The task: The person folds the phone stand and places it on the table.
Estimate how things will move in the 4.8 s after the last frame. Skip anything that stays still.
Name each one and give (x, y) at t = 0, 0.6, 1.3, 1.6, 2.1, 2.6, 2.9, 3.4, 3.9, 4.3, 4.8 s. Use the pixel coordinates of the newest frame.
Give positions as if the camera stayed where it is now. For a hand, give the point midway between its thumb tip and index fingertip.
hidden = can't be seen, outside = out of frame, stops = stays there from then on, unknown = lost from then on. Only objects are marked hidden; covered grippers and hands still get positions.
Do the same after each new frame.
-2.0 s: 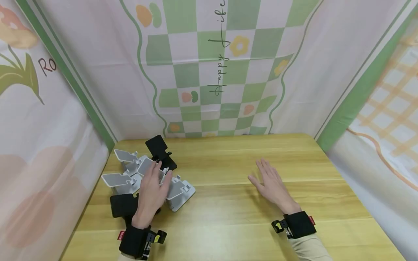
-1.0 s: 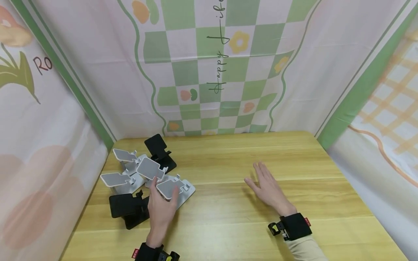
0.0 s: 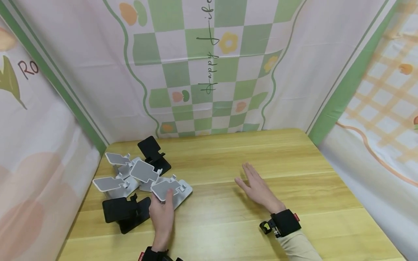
white folding phone stand: (172, 191) (185, 189) (201, 194) (202, 193) (205, 196) (204, 193) (205, 186) (204, 186) (204, 187) stops
left hand: (171, 189) (184, 186) (200, 188) (201, 187) (206, 186) (208, 179) (209, 176) (213, 177) stops

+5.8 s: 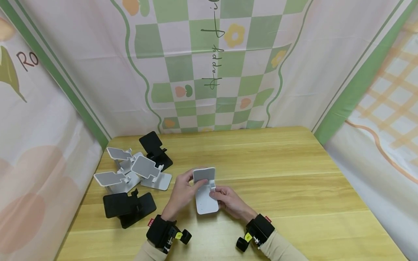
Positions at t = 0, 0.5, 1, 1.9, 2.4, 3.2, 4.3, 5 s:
white folding phone stand: (206, 191) (205, 192) (206, 191) (207, 192) (207, 190) (210, 188) (211, 183) (212, 183)
left hand: (214, 176) (214, 176) (212, 171) (212, 174) (210, 174) (215, 183) (220, 192) (220, 196)
right hand: (214, 194) (213, 195) (213, 194) (215, 193) (214, 191) (217, 187) (221, 183) (221, 184)

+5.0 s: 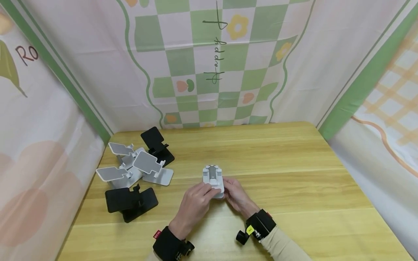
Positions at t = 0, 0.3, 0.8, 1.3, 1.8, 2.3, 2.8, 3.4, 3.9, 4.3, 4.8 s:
left hand: (222, 193) (224, 192) (207, 172) (214, 176) (212, 175) stops

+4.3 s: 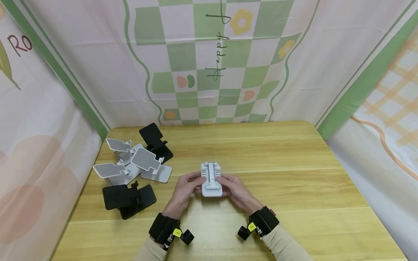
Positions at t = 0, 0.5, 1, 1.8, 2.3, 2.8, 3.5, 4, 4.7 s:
white folding phone stand: (211, 179) (210, 178) (217, 172) (217, 174) stops
left hand: (211, 176) (210, 175) (206, 175) (205, 175) (206, 176) (204, 176) (169, 159) (155, 156) (147, 152)
right hand: (222, 179) (223, 177) (230, 171) (230, 172) (231, 174) (233, 174) (237, 168) (238, 166) (241, 166)

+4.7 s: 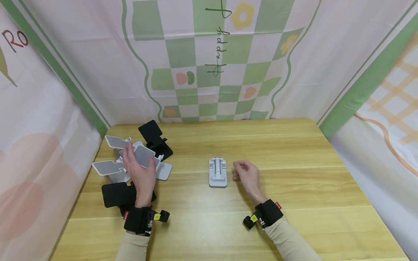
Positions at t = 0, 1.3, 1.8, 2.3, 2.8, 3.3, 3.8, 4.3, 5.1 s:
white folding phone stand: (151, 161) (154, 161) (158, 160) (168, 158) (188, 162) (199, 169) (204, 175) stops
left hand: (147, 150) (150, 153) (156, 152) (166, 149) (189, 152) (201, 157) (209, 163) (211, 163) (214, 170)
right hand: (241, 164) (240, 164) (239, 164) (237, 162) (229, 162) (220, 168) (218, 173) (217, 177) (217, 178)

